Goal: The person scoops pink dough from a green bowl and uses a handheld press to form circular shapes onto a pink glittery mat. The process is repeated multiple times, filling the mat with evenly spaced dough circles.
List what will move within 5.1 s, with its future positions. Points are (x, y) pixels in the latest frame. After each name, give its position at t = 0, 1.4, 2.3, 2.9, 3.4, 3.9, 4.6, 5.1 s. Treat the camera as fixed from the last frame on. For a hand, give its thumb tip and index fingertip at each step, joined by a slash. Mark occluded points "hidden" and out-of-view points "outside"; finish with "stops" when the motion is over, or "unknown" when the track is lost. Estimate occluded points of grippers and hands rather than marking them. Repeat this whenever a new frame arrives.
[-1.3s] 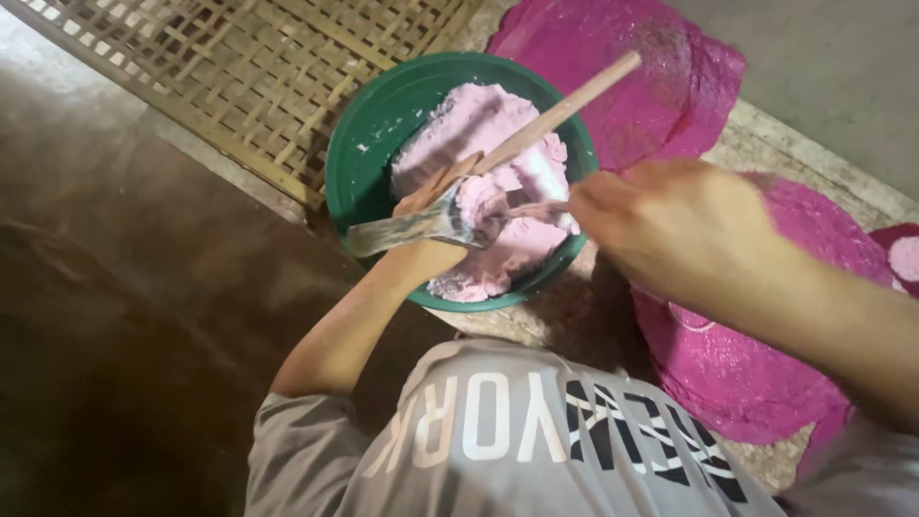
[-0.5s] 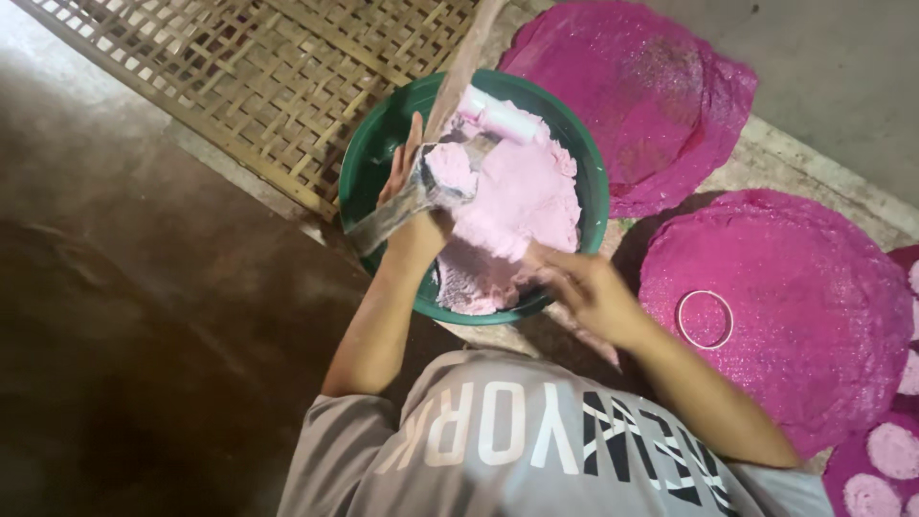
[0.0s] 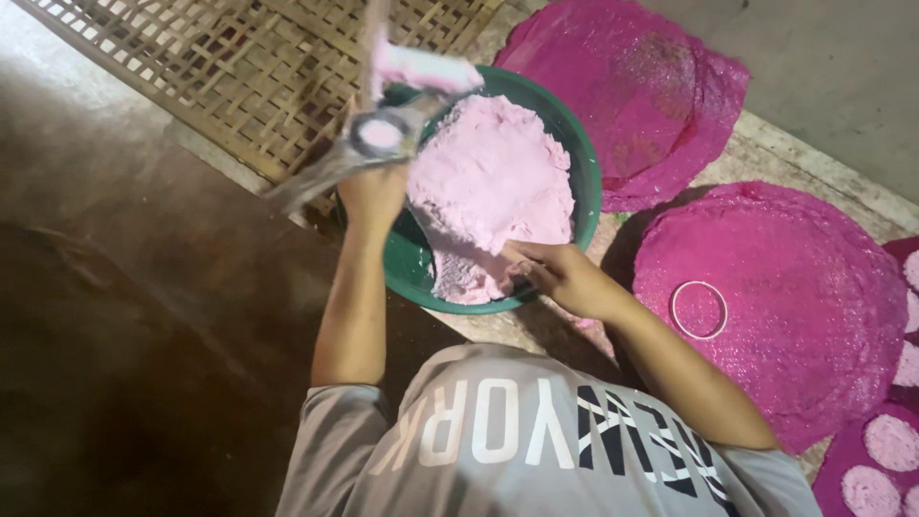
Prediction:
wooden press base with brass cylinder: (378, 136) (743, 333) (704, 338) (707, 330) (690, 333) (704, 322) (815, 367) (858, 376)
wooden press handle with white plunger: (382, 57) (871, 362) (758, 342) (755, 331) (734, 333) (745, 322) outside outside
thin white ring mold: (699, 310) (699, 310) (699, 310) (699, 310) (699, 310) (699, 310) (676, 331) (693, 273)
left hand: (417, 143)/(400, 125) (706, 333)/(789, 273) (654, 233)/(679, 226) (663, 210)/(683, 228) (659, 214)/(677, 228) (666, 202)/(685, 222) (644, 369)/(685, 298) (663, 309)/(685, 232)
right hand: (521, 266)/(501, 238) outside/(783, 374) (814, 401)/(769, 442) (788, 377)/(760, 407) (768, 370)/(734, 415) (771, 360)/(738, 391) (915, 489)/(850, 409) outside/(867, 432)

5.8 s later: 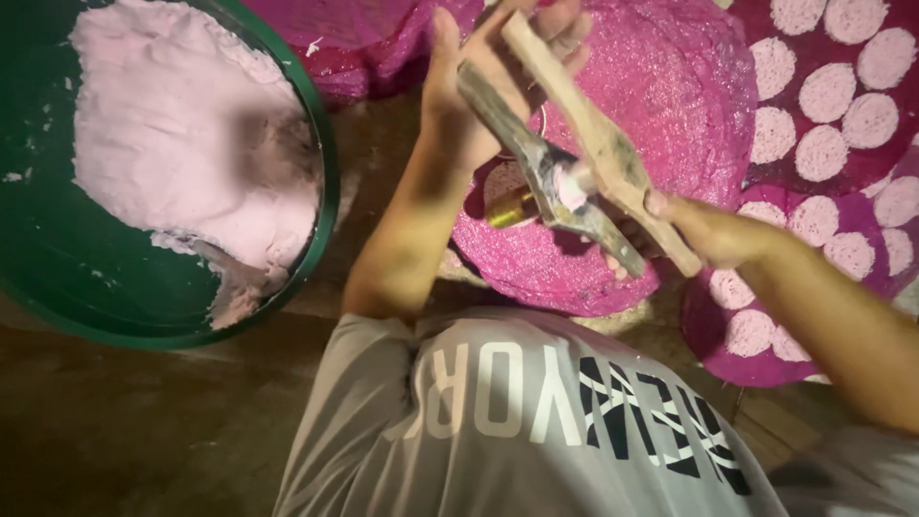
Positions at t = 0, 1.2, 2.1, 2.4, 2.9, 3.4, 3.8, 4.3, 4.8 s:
wooden press base with brass cylinder: (553, 187) (505, 115) (515, 83) (525, 68) (641, 92) (701, 143) (707, 154) (718, 156) (716, 162)
wooden press handle with white plunger: (610, 155) (534, 84) (545, 58) (567, 46) (693, 87) (758, 151) (760, 164) (773, 170) (769, 172)
left hand: (434, 18)/(526, 11) outside unknown
right hand: (662, 190)/(614, 227) (580, 101)/(583, 145) (591, 77)/(595, 120) (611, 80)/(603, 118) (707, 149)/(643, 151) (747, 211)/(693, 184) (746, 224)/(695, 197) (750, 233)/(707, 195) (747, 238)/(701, 206)

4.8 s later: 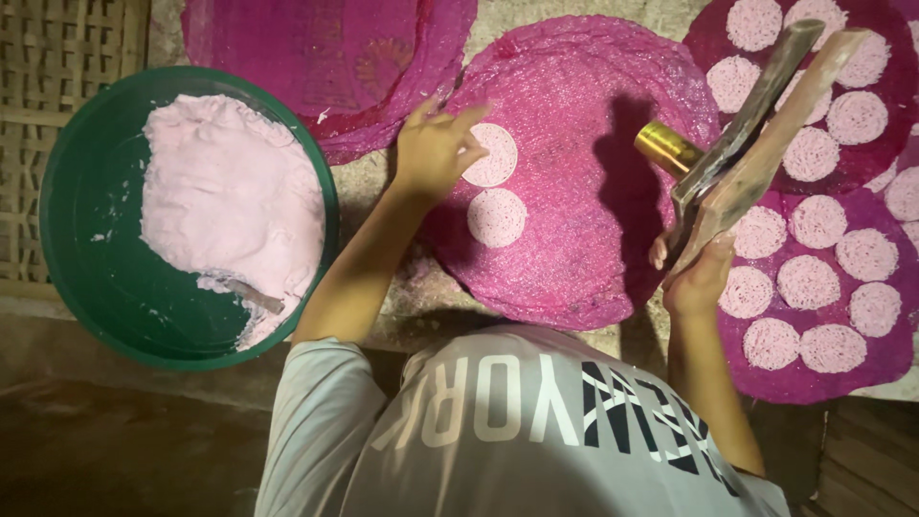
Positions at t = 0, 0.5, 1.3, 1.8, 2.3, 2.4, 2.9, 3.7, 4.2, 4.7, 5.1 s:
wooden press base with brass cylinder: (695, 172) (703, 182) (453, 289) (290, 412) (44, 369) (30, 364) (4, 392) (186, 309) (85, 300) (110, 270) (182, 299)
wooden press handle with white plunger: (747, 175) (752, 186) (522, 363) (463, 462) outside outside outside (205, 220) outside (29, 191) (190, 210)
small wooden dough spatula: (251, 293) (251, 293) (251, 293) (251, 293) (196, 282) (186, 280) (198, 252) (308, 230) (242, 281) (267, 232) (336, 181)
thin white ring mold: (487, 155) (482, 151) (553, 68) stops
left hand: (475, 144)/(492, 106) (475, 191)/(502, 105) (513, 328)/(543, 289) (319, 431)/(338, 393) (109, 339)/(84, 335) (76, 321)/(63, 325) (2, 353)/outside (221, 303)/(170, 265) (125, 278)/(60, 266) (154, 266)/(54, 240) (220, 290)/(159, 247)
right hand: (735, 239)/(692, 216) (741, 245)/(694, 222) (591, 305)/(610, 264) (479, 434)/(487, 395) (194, 259)/(140, 226) (217, 294)/(204, 273) (169, 276)/(175, 263) (222, 313)/(196, 298) (249, 318)/(185, 311) (244, 279)/(224, 255) (209, 304)/(199, 292)

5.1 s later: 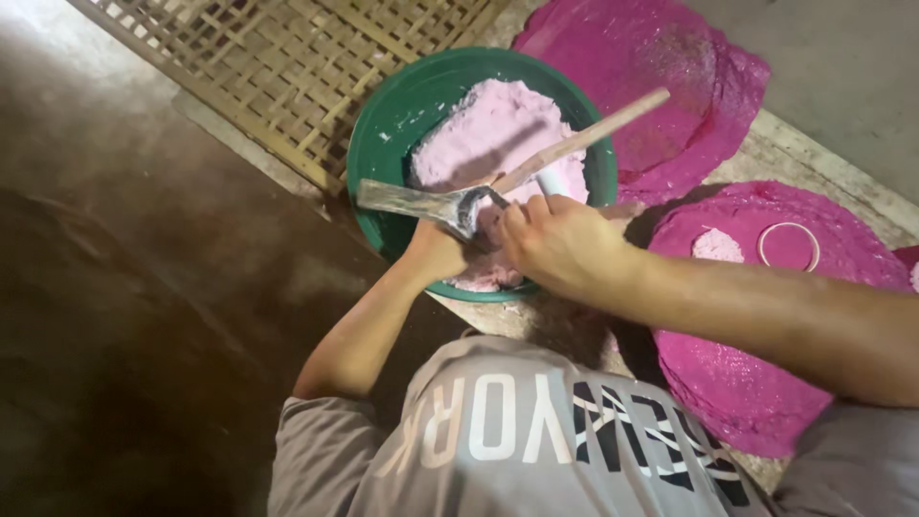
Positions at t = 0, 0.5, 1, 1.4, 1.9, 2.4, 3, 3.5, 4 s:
wooden press base with brass cylinder: (471, 211) (469, 198) (416, 153) (363, 131) (619, 295) (739, 354) (912, 478) outside (841, 418)
wooden press handle with white plunger: (543, 161) (537, 138) (426, 56) (404, 35) (863, 317) (888, 430) outside outside outside
small wooden dough spatula: (610, 213) (602, 213) (481, 182) (469, 215) (484, 249) stops
thin white ring mold: (788, 248) (788, 248) (788, 248) (788, 248) (788, 248) (788, 248) (788, 248) (743, 275) (716, 287)
round glittery pink mat: (778, 313) (778, 313) (778, 313) (778, 313) (778, 313) (778, 313) (750, 330) (789, 312) (788, 296)
left hand: (502, 224)/(494, 168) (488, 220)/(484, 154) (438, 162)/(402, 117) (413, 159)/(411, 142) (615, 331)/(646, 300) (731, 399)/(781, 371) (744, 247)/(737, 206) (672, 302)/(650, 267) (680, 317)/(683, 312)
right hand: (531, 226)/(530, 214) (521, 221)/(521, 207) (501, 203)/(488, 171) (513, 232)/(494, 188) (834, 336)/(841, 274) (831, 454)/outside outside/(835, 504) (875, 494)/(866, 443) (783, 498)/(782, 493)

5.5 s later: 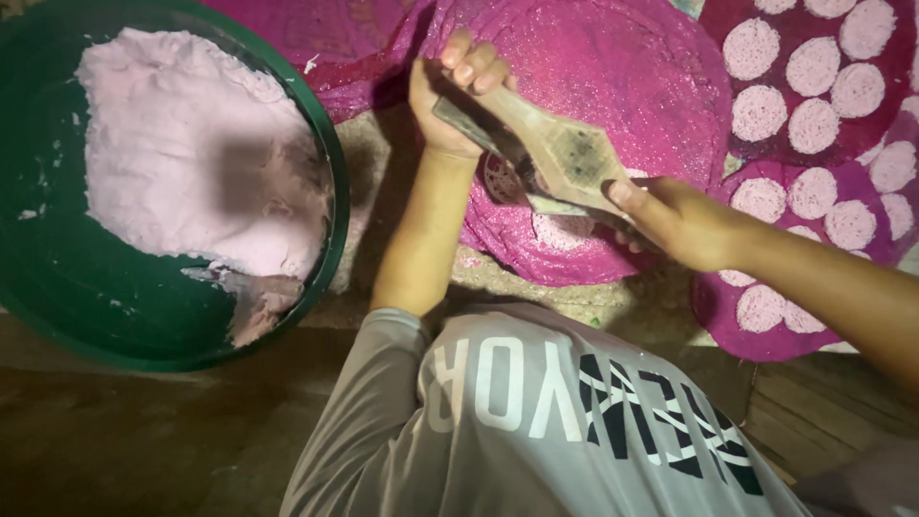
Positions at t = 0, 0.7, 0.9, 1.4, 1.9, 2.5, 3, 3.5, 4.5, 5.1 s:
wooden press base with brass cylinder: (534, 175) (517, 164) (543, 154) (514, 145) (674, 133) (744, 154) (731, 157) (558, 138) (506, 74) (512, 71)
wooden press handle with white plunger: (574, 155) (563, 149) (586, 134) (553, 126) (776, 150) (823, 184) (809, 172) (606, 120) (534, 44) (545, 50)
thin white ring mold: (510, 175) (510, 175) (510, 175) (510, 175) (513, 171) (518, 167) (521, 92) (514, 95) (500, 101) (500, 101)
left hand: (418, 62)/(445, 71) (417, 30)/(446, 50) (434, 25)/(468, 40) outside/(448, 20) (508, 211)/(509, 111) (508, 205)/(516, 119) (501, 104)/(515, 54) outside outside outside
right hand: (616, 184)/(618, 230) (602, 179)/(605, 222) (621, 163)/(624, 203) (592, 160)/(581, 175) (750, 230)/(712, 146) (796, 253)/(743, 186) (787, 247)/(716, 192) (642, 135)/(614, 184) (577, 63)/(582, 95) (592, 56)/(604, 111)

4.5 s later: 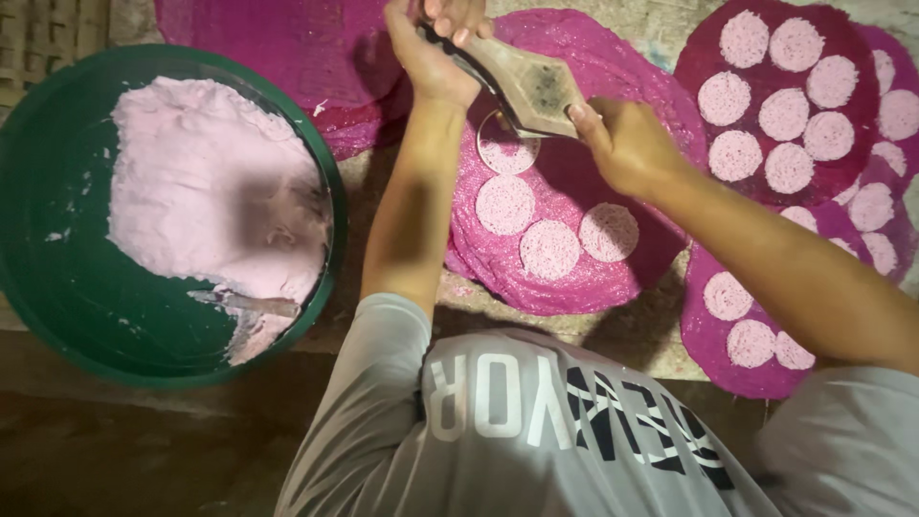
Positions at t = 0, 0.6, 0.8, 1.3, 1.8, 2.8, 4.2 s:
wooden press base with brass cylinder: (514, 115) (519, 112) (530, 98) (556, 73) (690, 118) (767, 191) (776, 200)
wooden press handle with white plunger: (538, 89) (549, 94) (557, 76) (587, 54) (728, 115) (815, 193) (819, 208)
thin white ring mold: (507, 142) (507, 142) (507, 142) (507, 142) (507, 142) (519, 128) (529, 122)
left hand: outside/(431, 19) outside/(450, 9) outside/(458, 2) (477, 78)/(480, 64) (471, 117)/(508, 87) (506, 117)/(514, 114) (531, 151)/(517, 76)
right hand: (578, 105)/(584, 133) (591, 99)/(605, 148) (594, 91)/(611, 145) (627, 87)/(613, 128) (735, 158)/(677, 165) (792, 253)/(735, 225) (789, 261)/(746, 223)

